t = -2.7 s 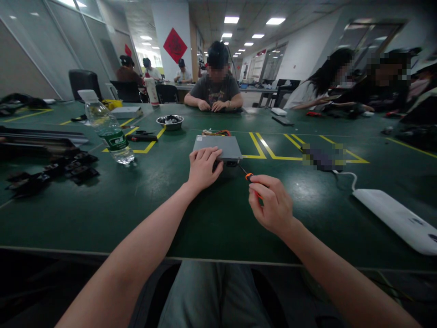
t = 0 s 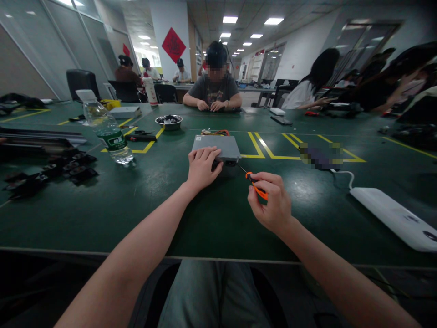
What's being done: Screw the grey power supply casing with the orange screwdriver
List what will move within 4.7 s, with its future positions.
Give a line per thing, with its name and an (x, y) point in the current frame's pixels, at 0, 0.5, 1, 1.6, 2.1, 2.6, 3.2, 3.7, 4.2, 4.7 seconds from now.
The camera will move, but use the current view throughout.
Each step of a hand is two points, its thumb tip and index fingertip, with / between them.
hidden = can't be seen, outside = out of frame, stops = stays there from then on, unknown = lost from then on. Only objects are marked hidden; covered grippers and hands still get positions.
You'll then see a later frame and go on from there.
orange and black screwdriver: (253, 182) (253, 185) (251, 185) (252, 187) (252, 186) (251, 189) (250, 188) (252, 189) (241, 190) (237, 189)
right hand: (250, 190)/(253, 186) (248, 191)/(253, 190) (248, 193)/(252, 190) (247, 192)/(252, 191) (248, 193)/(250, 191) (246, 194)/(247, 192) (246, 194)/(247, 194) (247, 196)/(247, 194) (238, 197)/(237, 194) (232, 196)/(234, 192)

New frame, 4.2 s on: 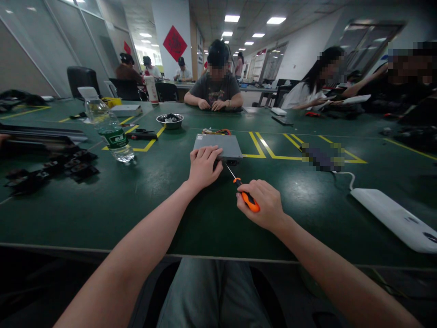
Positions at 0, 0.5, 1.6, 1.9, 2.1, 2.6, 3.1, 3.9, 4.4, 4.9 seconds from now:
orange and black screwdriver: (242, 189) (239, 188) (238, 179) (236, 176) (232, 181) (241, 179) (243, 173) stops
right hand: (240, 196)/(238, 193) (233, 195)/(236, 191) (238, 193)/(232, 191) (230, 186)/(231, 185) (229, 194)/(225, 192) (236, 186)/(239, 179) (242, 182)/(243, 173) (243, 182)/(245, 171) (246, 179)/(248, 170) (241, 182)/(245, 175)

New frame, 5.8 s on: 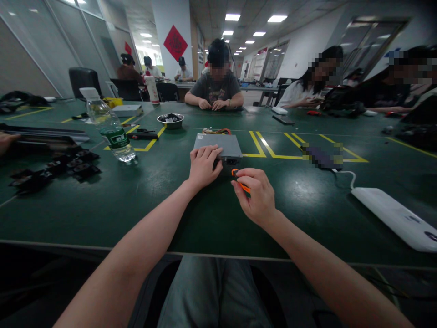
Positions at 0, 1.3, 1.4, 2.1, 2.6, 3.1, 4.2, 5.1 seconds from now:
right hand: (236, 185)/(235, 182) (235, 188)/(239, 178) (234, 187)/(238, 178) (242, 184)/(243, 172) (237, 185)/(238, 178) (236, 185)/(237, 180) (232, 189)/(230, 188) (239, 183)/(236, 180)

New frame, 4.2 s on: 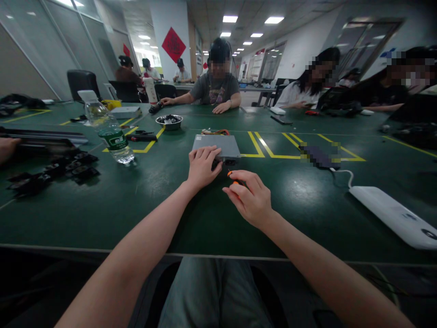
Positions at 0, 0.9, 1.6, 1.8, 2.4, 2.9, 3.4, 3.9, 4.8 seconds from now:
orange and black screwdriver: (233, 179) (237, 177) (235, 180) (235, 181) (235, 186) (254, 185) (254, 180) stops
right hand: (230, 190)/(228, 189) (237, 184)/(234, 181) (234, 190)/(227, 190) (233, 191)/(226, 190) (231, 197)/(228, 201) (250, 194)/(247, 198) (250, 190)/(249, 192) (250, 191)/(246, 190) (249, 189)/(248, 188)

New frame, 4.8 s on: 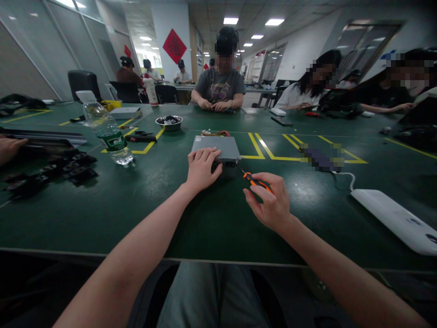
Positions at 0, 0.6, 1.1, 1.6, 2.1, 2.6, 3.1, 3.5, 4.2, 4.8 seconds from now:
right hand: (249, 193)/(247, 191) (250, 196)/(248, 192) (250, 194)/(249, 190) (249, 193)/(253, 187) (254, 189)/(254, 187) (252, 189)/(251, 187) (248, 191)/(249, 192) (253, 187)/(254, 184) (253, 189)/(251, 188) (249, 193)/(245, 192)

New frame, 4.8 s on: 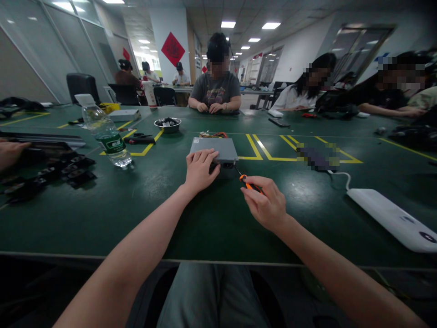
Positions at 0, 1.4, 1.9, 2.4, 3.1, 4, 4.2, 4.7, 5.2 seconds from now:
orange and black screwdriver: (249, 184) (236, 187) (238, 185) (240, 179) (235, 184) (235, 179) (230, 183) (230, 187) (233, 182)
right hand: (246, 193)/(242, 192) (237, 199)/(232, 199) (237, 195)/(232, 196) (240, 189)/(237, 188) (230, 195)/(229, 193) (232, 191)/(230, 187) (230, 193)/(225, 189) (228, 195)/(229, 193) (232, 193)/(234, 190)

